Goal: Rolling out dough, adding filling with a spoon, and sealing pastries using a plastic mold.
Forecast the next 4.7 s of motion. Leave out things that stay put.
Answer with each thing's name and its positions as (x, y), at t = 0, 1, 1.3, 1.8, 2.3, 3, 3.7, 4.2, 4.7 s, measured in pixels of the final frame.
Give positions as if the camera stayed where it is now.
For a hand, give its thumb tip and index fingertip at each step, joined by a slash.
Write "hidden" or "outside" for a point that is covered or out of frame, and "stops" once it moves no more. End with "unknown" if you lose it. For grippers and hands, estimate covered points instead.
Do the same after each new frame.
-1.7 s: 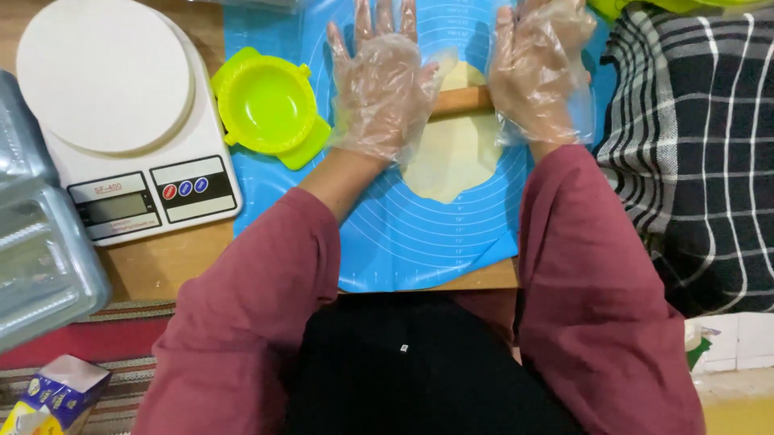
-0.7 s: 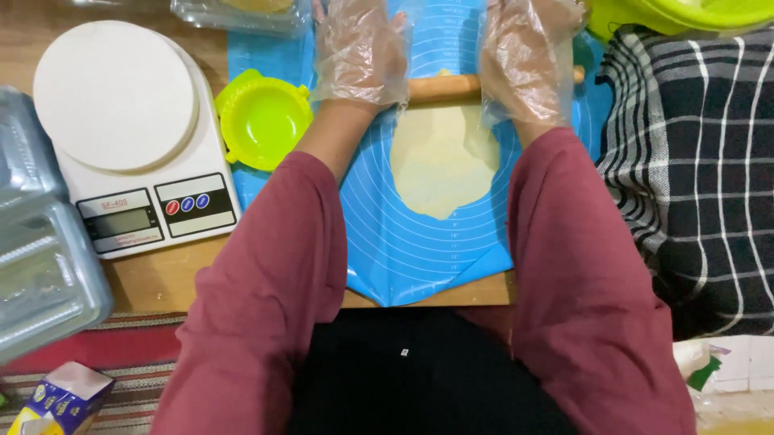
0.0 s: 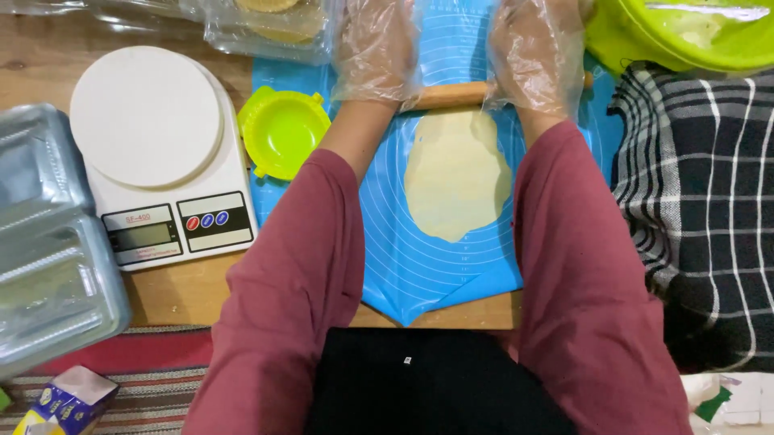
wooden rolling pin: (484, 93) (472, 68) (473, 79) stops
sheet of dough: (456, 172) (456, 172) (456, 172) (456, 172) (451, 170) (455, 180) (473, 189) (513, 220) (437, 325)
green plastic pastry mold: (285, 133) (308, 137) (299, 138) (365, 208) (367, 248) stops
left hand: (399, 6)/(399, 10) (255, 94)/(275, 89) (248, 94)/(252, 89) (353, 161)/(364, 138) (393, 129)/(397, 108) (421, 112)/(423, 93) (444, 155)/(464, 99) (481, 199)/(517, 138) (379, 297)/(398, 233)
right hand: (517, 29)/(519, 13) (491, 18)/(488, 17) (485, 83)/(489, 93) (467, 104)/(471, 109) (470, 102)/(471, 118) (475, 119)/(491, 111) (519, 132)/(546, 119) (586, 176)/(622, 168) (491, 279)/(523, 288)

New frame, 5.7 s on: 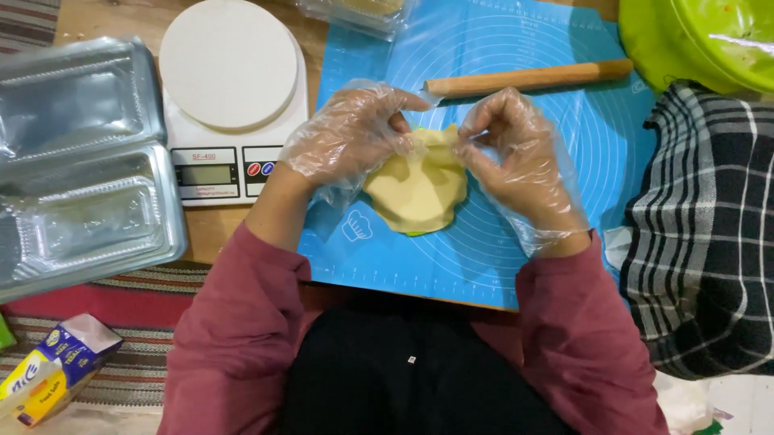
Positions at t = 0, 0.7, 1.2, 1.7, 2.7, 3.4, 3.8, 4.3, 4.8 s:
sheet of dough: (416, 181) (414, 179) (416, 181) (414, 182) (419, 182) (451, 200) (478, 202) (607, 89) (628, 90)
green plastic pastry mold: (415, 221) (415, 221) (415, 221) (415, 221) (420, 183) (459, 201) (492, 202) (637, 85) (672, 62)
metal spoon: (743, 43) (743, 43) (743, 43) (743, 43) (743, 43) (743, 43) (743, 43) (743, 28) (668, 47)
left hand: (408, 144)/(429, 107) (391, 132)/(410, 100) (414, 128)/(411, 110) (411, 133)/(413, 108) (388, 143)/(387, 121) (416, 148)/(410, 133) (448, 195)/(454, 166) (558, 55)/(592, 51) (598, 26)/(635, 40)
right hand: (454, 143)/(482, 128) (447, 132)/(465, 120) (461, 130)/(479, 128) (437, 158)/(449, 142) (454, 204)/(469, 150) (436, 258)/(504, 147) (469, 266)/(546, 160) outside (747, 31)/(731, 25)

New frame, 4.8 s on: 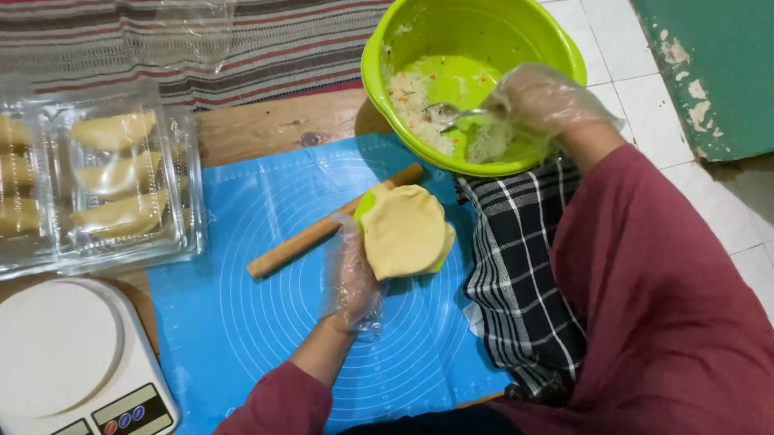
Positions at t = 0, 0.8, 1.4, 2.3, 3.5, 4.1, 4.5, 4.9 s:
sheet of dough: (405, 230) (402, 230) (399, 226) (393, 219) (395, 242) (401, 245) (398, 246) (400, 251)
green plastic pastry mold: (404, 231) (401, 232) (395, 230) (387, 225) (393, 245) (395, 250) (391, 250) (393, 256)
metal spoon: (469, 114) (466, 93) (480, 115) (492, 133) (468, 189) (452, 221) (469, 219) (445, 224)
left hand: (339, 216)/(393, 186) (357, 205)/(394, 186) (331, 215)/(382, 187) (340, 215)/(368, 196) (352, 214)/(385, 210) (357, 213)/(386, 209) (357, 216)/(380, 216) (385, 227)/(401, 207)
right hand: (495, 118)/(486, 111) (544, 63)/(524, 66) (516, 114)/(499, 113) (503, 133)/(500, 129) (490, 206)/(477, 199) (486, 230)/(459, 225) (504, 230)/(483, 221) (484, 228)/(456, 228)

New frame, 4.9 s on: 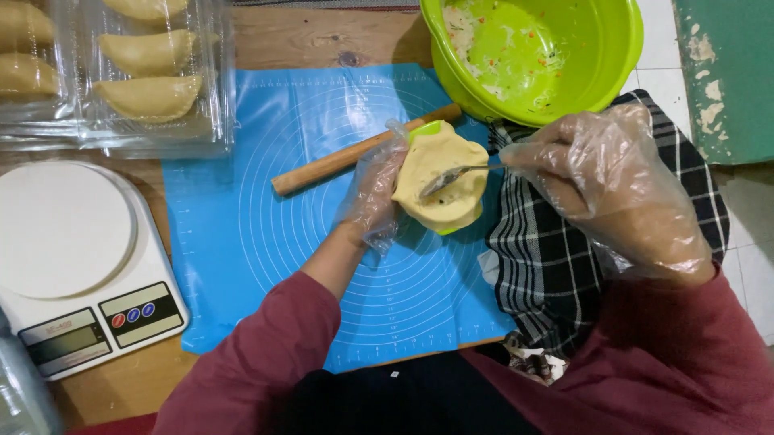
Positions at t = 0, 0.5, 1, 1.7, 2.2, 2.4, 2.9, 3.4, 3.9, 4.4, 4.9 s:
sheet of dough: (441, 179) (438, 173) (435, 160) (435, 158) (434, 157) (433, 157) (434, 161) stops
green plastic pastry mold: (439, 179) (435, 173) (434, 162) (432, 159) (433, 158) (432, 158) (433, 162) stops
metal spoon: (476, 168) (494, 147) (547, 74) (545, 72) (548, 60) (548, 68) (492, 142) (475, 163) (481, 171) (486, 158) (564, 81)
left hand: (435, 148)/(447, 135) (403, 130)/(430, 136) (398, 132)/(415, 132) (400, 134)/(414, 136) (396, 135)/(409, 134) (395, 134)/(408, 135) (395, 134)/(409, 138) (396, 138)/(410, 145) (402, 134)/(417, 133) (410, 140)/(429, 140) (403, 138)/(419, 138)
right hand: (537, 162)/(510, 158) (553, 156)/(541, 137) (584, 62)/(594, 88) (580, 77)/(578, 72) (586, 70)/(585, 62) (588, 76)/(592, 72) (548, 141)/(547, 131) (530, 160)/(518, 155) (536, 167)/(523, 157) (558, 169)/(538, 161) (602, 97)/(603, 103)

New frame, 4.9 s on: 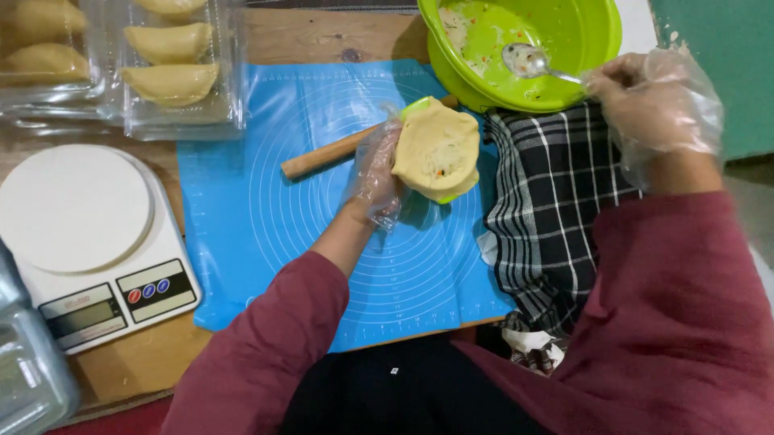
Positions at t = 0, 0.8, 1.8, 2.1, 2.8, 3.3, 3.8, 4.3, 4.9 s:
sheet of dough: (437, 151) (355, 255) (360, 214) (348, 214) (298, 219) (331, 241) (340, 252) (379, 198) (397, 268)
green plastic pastry mold: (434, 151) (355, 255) (362, 212) (351, 211) (324, 221) (331, 225) (339, 238) (375, 202) (403, 260)
metal spoon: (551, 73) (535, 67) stops
left hand: (405, 125)/(420, 126) (302, 203)/(364, 206) (290, 186)/(365, 191) (294, 185)/(356, 186) (274, 188)/(345, 185) (289, 186)/(351, 193) (306, 191)/(363, 206) (370, 243)/(354, 198) (411, 264)/(396, 248)
right hand: (586, 85)/(587, 91) (460, 223)/(455, 169) (401, 178)/(407, 148) (377, 216)/(388, 171) (328, 281)/(323, 236) (324, 269)/(327, 225) (326, 276)/(332, 252) (384, 223)/(410, 171) (475, 284)/(408, 226)

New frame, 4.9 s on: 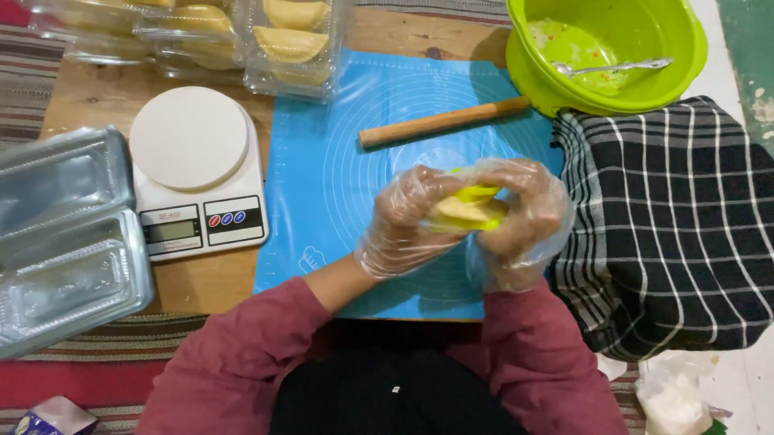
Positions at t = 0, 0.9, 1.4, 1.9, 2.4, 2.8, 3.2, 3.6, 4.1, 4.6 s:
sheet of dough: (462, 210) (476, 189) (476, 186) (474, 182) (465, 186) (459, 185) hidden hidden hidden hidden
green plastic pastry mold: (469, 203) (473, 194) (473, 194) (472, 190) (466, 189) (452, 194) (459, 182) (457, 180) (412, 137) (409, 129)
strip of dough trimmings: hidden hidden hidden hidden hidden hidden (490, 173) (488, 169) (457, 175) (459, 180)
left hand: (474, 212)/(465, 189) (468, 222)/(460, 165) (476, 216)/(460, 166) (474, 216)/(458, 161) (475, 217)/(460, 160) (469, 212)/(467, 176) (467, 200)/(456, 158) (470, 194)/(459, 155) (413, 112)/(417, 109) (415, 103)/(413, 103)
right hand: (544, 220)/(476, 177) (565, 166)/(499, 166) (547, 157)/(493, 166) (544, 152)/(489, 167) (522, 150)/(483, 157) (456, 208)/(443, 182) (489, 178)/(489, 168) (474, 172)/(499, 160) (472, 173)/(472, 132) (436, 189)/(450, 178)

